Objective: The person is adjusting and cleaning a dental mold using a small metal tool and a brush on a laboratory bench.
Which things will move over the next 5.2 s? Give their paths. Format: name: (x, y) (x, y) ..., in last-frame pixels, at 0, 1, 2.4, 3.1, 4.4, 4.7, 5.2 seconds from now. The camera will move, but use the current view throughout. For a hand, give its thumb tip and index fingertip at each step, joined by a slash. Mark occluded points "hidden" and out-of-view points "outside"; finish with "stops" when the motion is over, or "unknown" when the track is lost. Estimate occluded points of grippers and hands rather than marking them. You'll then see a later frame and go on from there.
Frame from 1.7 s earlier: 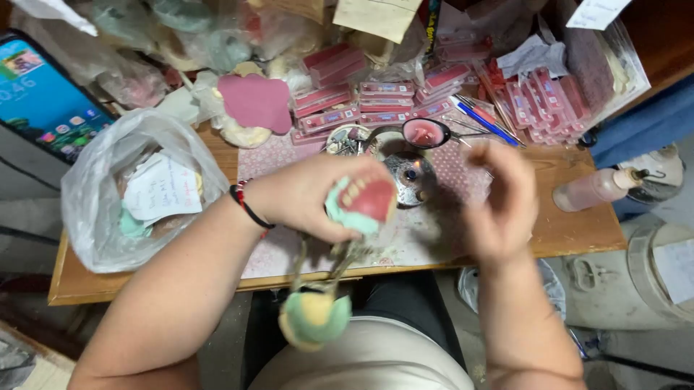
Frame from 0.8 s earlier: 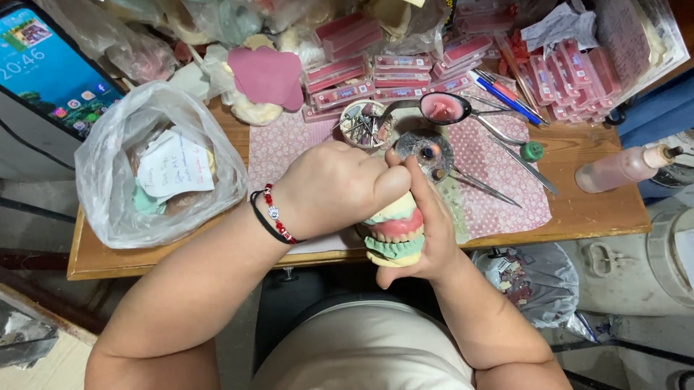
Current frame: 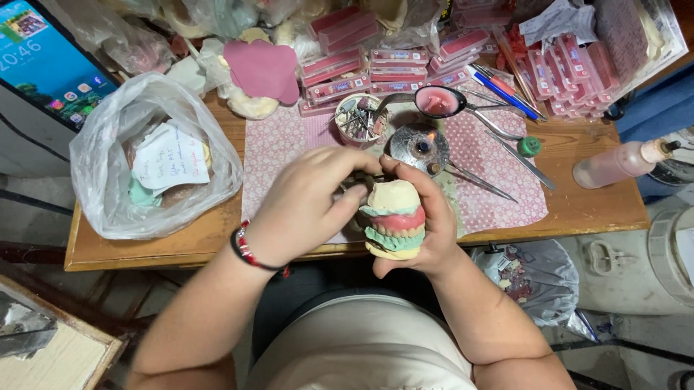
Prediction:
left hand: (361, 187)/(378, 167) (360, 220)/(365, 225) (354, 219)/(357, 226) (365, 234)/(375, 237) stops
right hand: (379, 271)/(404, 169) (365, 274)/(393, 175) (366, 280)/(390, 180) (383, 278)/(399, 174) stops

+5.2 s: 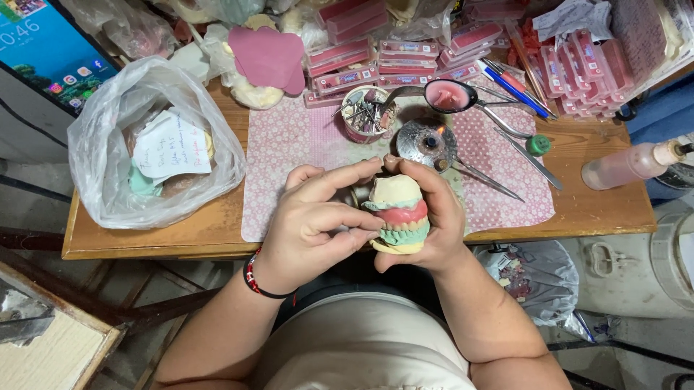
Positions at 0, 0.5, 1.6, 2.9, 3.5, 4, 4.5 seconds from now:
dental molds on a hinged brass articulator: (399, 212) (400, 213) (399, 216) (391, 214) (418, 210) (387, 184) (400, 197)
left hand: (370, 227)/(382, 228) (370, 229)/(382, 228) (379, 220)/(382, 189) (369, 222)/(382, 177) (359, 221)/(423, 167) (388, 190)/(382, 148) (400, 245)/(423, 185)
right hand: (383, 270)/(408, 166) (383, 271)/(409, 167) (376, 272)/(409, 170) (362, 265)/(405, 172) (437, 255)/(407, 163) (422, 274)/(429, 146) (466, 260)/(509, 185)

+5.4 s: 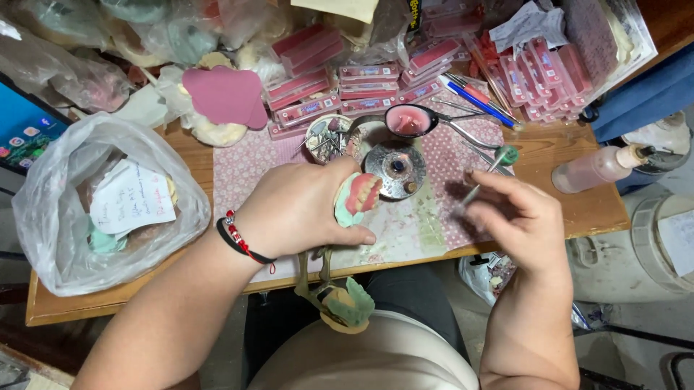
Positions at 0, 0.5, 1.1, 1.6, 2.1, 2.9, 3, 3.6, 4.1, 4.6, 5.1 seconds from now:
thin metal wax spatula: (481, 183) (492, 149) (474, 143) (474, 150) (462, 165) (460, 163) (459, 163) (435, 190) (437, 205) (438, 209) (440, 215)
left hand: (372, 243)/(357, 182) (358, 224)/(346, 177) (358, 227)/(344, 179) (357, 228)/(344, 178) (360, 228)/(349, 180) stops
right hand: (466, 209)/(470, 181) (508, 147)/(484, 140) (490, 143)/(471, 136) (494, 150)/(473, 146) (481, 163)/(462, 161) (480, 163)/(462, 160) (482, 163)/(462, 160) (464, 187)/(439, 185) (453, 210)/(432, 204) (451, 216)/(434, 206) (451, 225)/(437, 214)

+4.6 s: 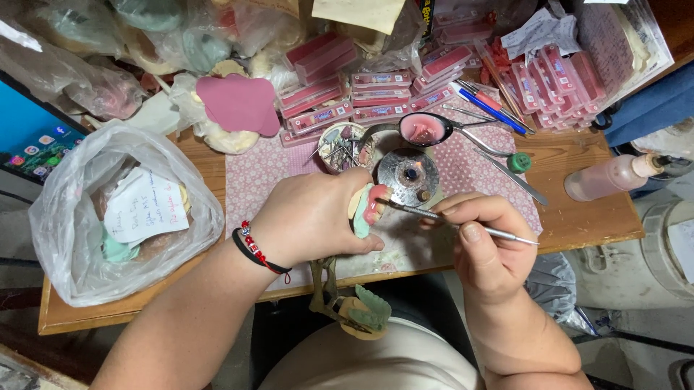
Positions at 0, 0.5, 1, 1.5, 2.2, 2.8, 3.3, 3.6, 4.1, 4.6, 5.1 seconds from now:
thin metal wax spatula: (457, 222) (458, 228) (448, 227) (450, 221) (457, 222) (452, 217) (448, 225) (498, 179) (499, 172) (472, 204) (501, 179)
left hand: (375, 243)/(364, 192) (375, 244)/(363, 192) (374, 241)/(363, 193) (372, 242)/(364, 192) (374, 242)/(362, 193) (374, 242)/(367, 188) (374, 240)/(366, 189) (374, 240)/(367, 189) (376, 242)/(367, 188) (378, 259)/(382, 210) (365, 262)/(386, 211)
right hand: (467, 228)/(449, 217) (467, 237)/(451, 225) (459, 239)/(439, 223) (462, 231)/(440, 216) (471, 231)/(449, 217) (469, 225)/(445, 210) (458, 237)/(435, 220) (504, 177)/(483, 162) (512, 177)/(496, 159) (479, 242)/(454, 219) (485, 209)/(480, 193)

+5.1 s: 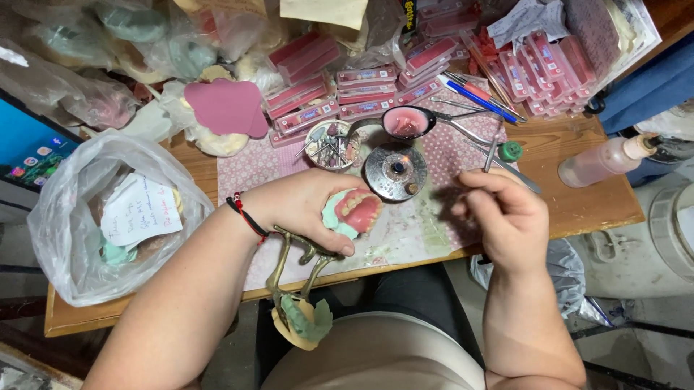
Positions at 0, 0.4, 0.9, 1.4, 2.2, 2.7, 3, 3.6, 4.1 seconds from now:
dental molds on a hinged brass articulator: (351, 214) (351, 211) (353, 214) (351, 214) (337, 213) (337, 209) stops
thin metal wax spatula: (487, 166) (462, 183) (427, 198) (415, 199) hidden hidden hidden hidden hidden
left hand: (352, 253)/(374, 202) (356, 249)/(371, 201) (353, 251)/(368, 207) (351, 252)/(364, 209) (354, 246)/(345, 223) (354, 241)/(344, 222) stops
right hand: (473, 197)/(467, 181) (476, 187)/(466, 179) (437, 196)/(433, 191) (425, 201)/(420, 198) (323, 213)/(344, 207) (325, 205)/(330, 201) (328, 203)/(330, 196) (328, 202)/(328, 194) (327, 206)/(333, 198)

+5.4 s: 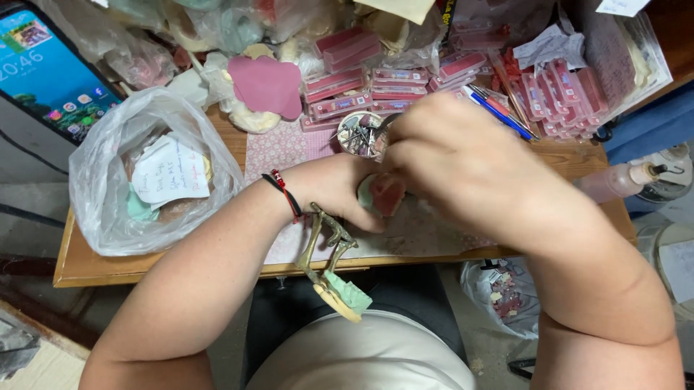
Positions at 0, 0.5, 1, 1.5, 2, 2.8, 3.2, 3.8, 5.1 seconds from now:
thin metal wax spatula: hidden (474, 201) (470, 200) (525, 178) (482, 185) (506, 160) (499, 158) (499, 158) (474, 179)
left hand: (383, 232)/(387, 204) (397, 230)/(394, 189) (396, 223)/(390, 194) (395, 226)/(387, 188) stops
right hand: (391, 173)/(389, 158) (488, 179)/(497, 172) (487, 202)/(485, 199) (529, 207)/(514, 173) (492, 182)/(480, 176) (507, 161)/(499, 153) (501, 163)/(493, 155) (500, 160)/(492, 154) (493, 182)/(480, 175)

